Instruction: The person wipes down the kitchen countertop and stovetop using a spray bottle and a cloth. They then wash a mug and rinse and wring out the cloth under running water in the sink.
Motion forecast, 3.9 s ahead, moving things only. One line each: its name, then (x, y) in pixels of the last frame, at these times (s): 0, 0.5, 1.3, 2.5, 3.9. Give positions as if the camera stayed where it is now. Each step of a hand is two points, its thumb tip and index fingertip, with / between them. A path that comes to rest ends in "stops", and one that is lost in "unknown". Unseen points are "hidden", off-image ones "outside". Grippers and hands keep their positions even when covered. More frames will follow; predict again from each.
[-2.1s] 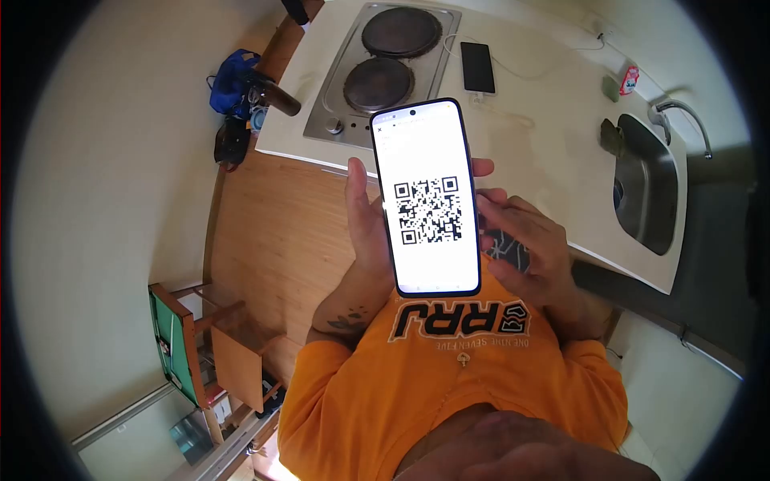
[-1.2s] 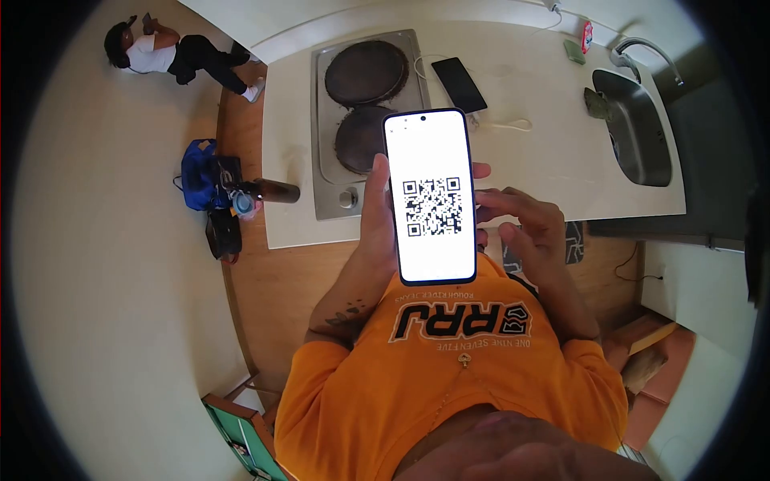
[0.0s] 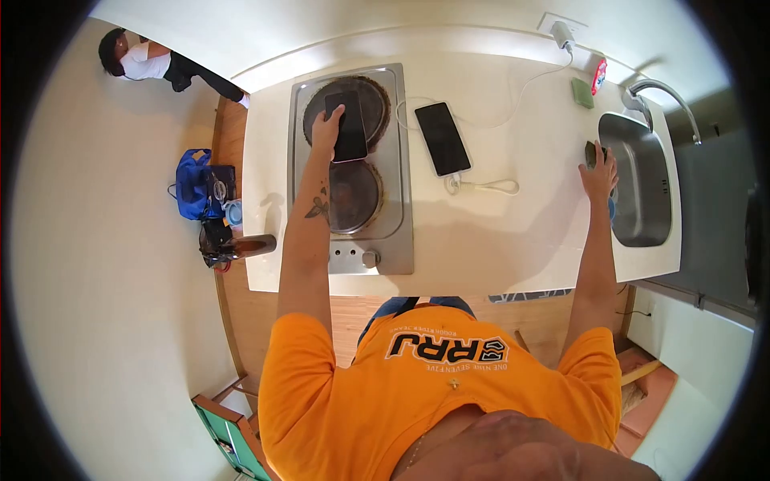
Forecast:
dark green cloth: (593, 155) (593, 152) (593, 152) (552, 230) (535, 239)
left hand: (342, 101)/(334, 108) (366, 98)/(331, 95) (369, 106)/(336, 99) (340, 131)/(341, 121) (351, 125)/(339, 111)
right hand: (585, 162)/(597, 138) (588, 158)/(596, 136) (589, 159)/(597, 135) (544, 239)/(556, 222) (528, 246)/(543, 232)

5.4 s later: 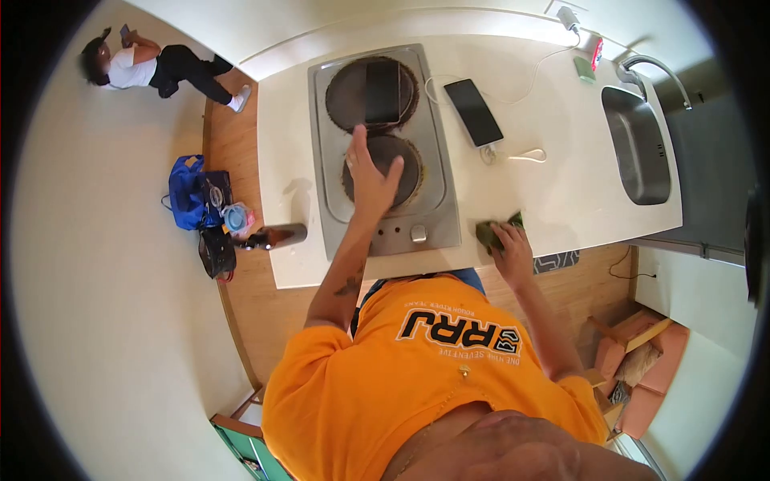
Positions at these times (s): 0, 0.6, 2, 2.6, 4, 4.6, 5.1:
dark green cloth: (496, 232) (480, 243) (278, 84) (286, 245) (370, 44) (265, 53) (434, 10)
brown spray bottle: (277, 237) (277, 237) (190, 285) (197, 211) (211, 97) (196, 47) (202, 59)
left hand: (399, 155)/(359, 125) (284, 252)/(237, 254) (188, 280)/(184, 279) (199, 211)/(195, 204) (213, 96)/(214, 88) (200, 50)/(202, 32) (194, 56)/(203, 41)
right hand: (497, 245)/(497, 222) (480, 242)/(483, 230) (274, 92)/(277, 78) (287, 258)/(278, 242) (371, 46)/(376, 41) (260, 57)/(270, 54) (427, 6)/(443, 17)

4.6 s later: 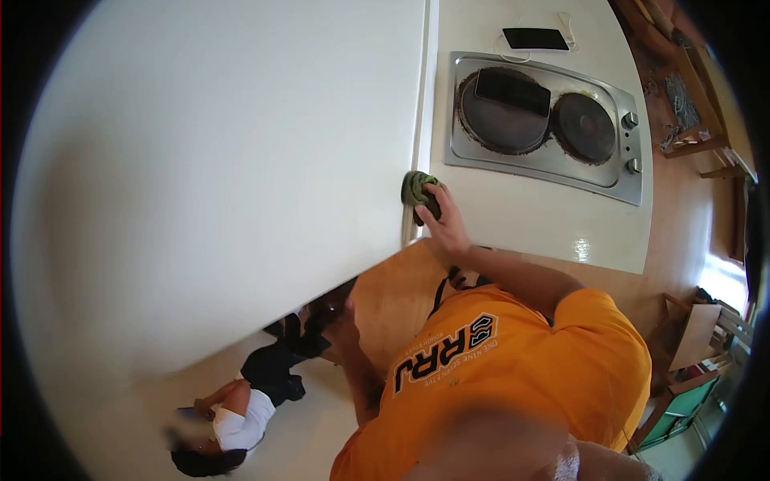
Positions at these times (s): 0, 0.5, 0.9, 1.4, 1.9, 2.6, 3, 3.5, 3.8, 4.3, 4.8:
dark green cloth: (420, 194) (430, 20) (421, 162) (427, 62) (415, 210) (410, 191) (426, 258) (440, 59) (438, 50) (562, 214) (463, 161)
brown spray bottle: (333, 301) (363, 295) (365, 293) (365, 296) (353, 289) (352, 293) (351, 295) (363, 293) (365, 297) (354, 297) (350, 297)
left hand: (348, 292)/(309, 286) (356, 303)/(323, 290) (356, 308)/(317, 286) (356, 301)/(322, 286) (361, 296)/(323, 271) (366, 300)/(335, 271) (366, 304)/(344, 272) (363, 299)/(331, 281) (362, 305)/(330, 287) (360, 303)/(339, 270) (361, 303)/(314, 263)
right hand: (421, 202)/(426, 186) (427, 20)/(437, 19) (419, 177)/(428, 158) (424, 69)/(433, 61) (421, 234)/(420, 213) (412, 205)/(419, 178) (428, 261)/(432, 242) (434, 60)/(435, 65) (433, 56)/(435, 62) (560, 236)/(572, 215) (477, 182)/(469, 166)

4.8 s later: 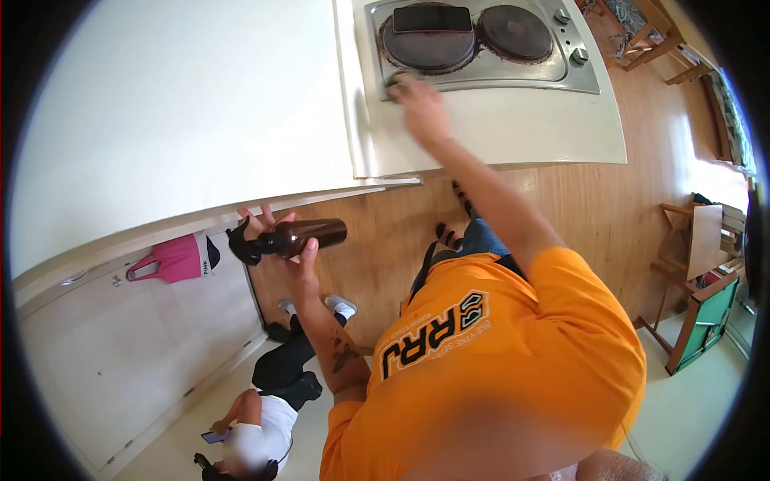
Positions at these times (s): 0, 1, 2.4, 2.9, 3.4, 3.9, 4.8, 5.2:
dark green cloth: (397, 84) (371, 56) (498, 41) (590, 82) (518, 93) (558, 116) (597, 31) (551, 66)
brown spray bottle: (303, 236) (307, 230) (357, 239) (373, 189) (384, 149) (393, 136) stops
left hand: (313, 236)/(256, 206) (318, 235)/(269, 221) (379, 240)/(356, 211) (401, 191)/(376, 165) (404, 145)/(380, 126) (411, 129)/(377, 119) (538, 104)/(518, 92) (549, 98)/(530, 91)
right hand: (417, 100)/(405, 87) (374, 62)/(378, 60) (510, 54)/(503, 40) (590, 88)/(584, 78) (527, 107)/(522, 95) (573, 134)/(562, 121) (606, 38)/(600, 33) (567, 66)/(562, 65)

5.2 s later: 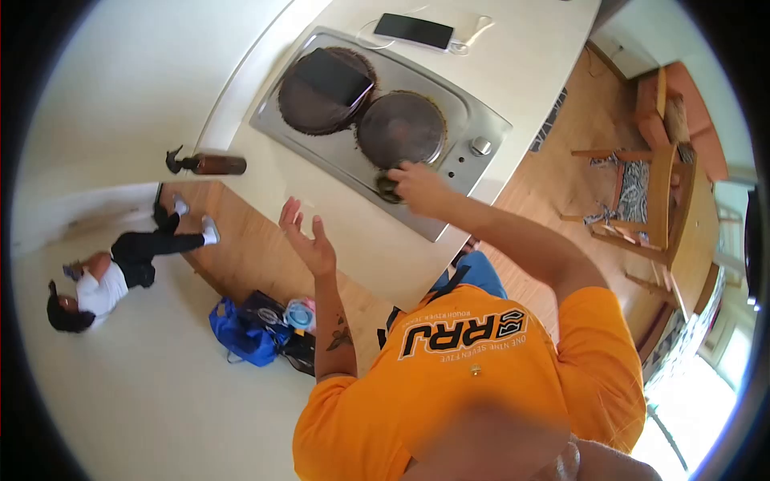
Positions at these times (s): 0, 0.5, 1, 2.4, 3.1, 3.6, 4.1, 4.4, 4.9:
dark green cloth: (390, 184) (411, 85) (392, 81) (385, 83) (420, 186) (410, 203) (521, 108) (464, 124) (468, 95)
left hand: (318, 214)/(299, 200) (354, 254)/(334, 252) (391, 167)/(368, 159) (329, 99)/(301, 106) (386, 255)/(367, 245) (384, 254)/(367, 243) (432, 214)/(418, 196) (447, 200)/(432, 180) (448, 40)/(416, 29)
right hand: (409, 194)/(407, 190) (415, 83)/(413, 86) (408, 83)/(399, 85) (405, 90)/(401, 89) (435, 175)/(426, 182) (424, 219)/(417, 212) (526, 118)/(513, 112) (484, 123)/(468, 124) (489, 103)/(472, 97)

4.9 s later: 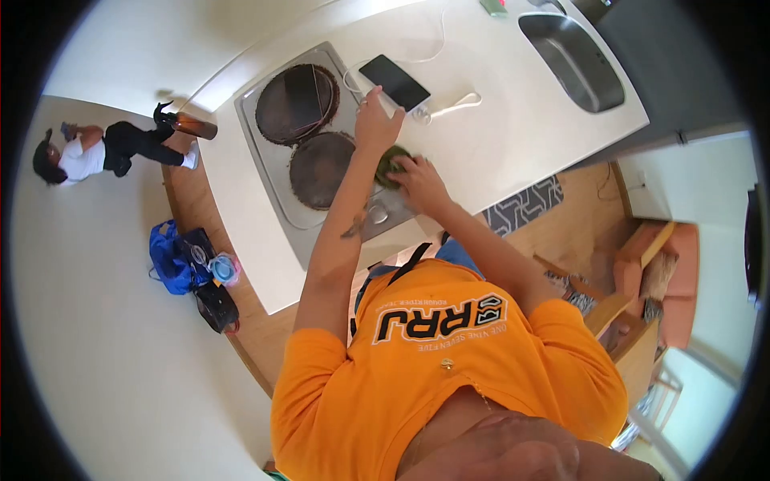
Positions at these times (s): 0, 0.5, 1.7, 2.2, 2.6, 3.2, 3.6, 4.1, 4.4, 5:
white-edged phone with cable and strap: (395, 83) (393, 82) (351, 65) (348, 58) (315, 128) (329, 148) (342, 151) (338, 146) (337, 144) (330, 148)
dark green cloth: (392, 166) (558, 102) (427, 101) (414, 96) (368, 75) (350, 52) (343, 47) (343, 49) (342, 51) (316, 48)
left hand: (399, 108)/(376, 86) (412, 73)/(365, 58) (365, 65)/(333, 32) (358, 64)/(322, 30) (334, 130)/(279, 97) (343, 152)/(296, 118) (354, 159)/(317, 118) (349, 155)/(314, 116) (349, 154)/(316, 114) (335, 160)/(314, 118)
right hand: (409, 181)/(396, 170) (560, 113)/(557, 102) (439, 114)/(427, 105) (427, 109)/(414, 100) (374, 90)/(363, 78) (352, 62)/(342, 52) (344, 58)/(335, 46) (346, 62)/(334, 50) (346, 63)/(336, 51) (316, 56)/(306, 52)

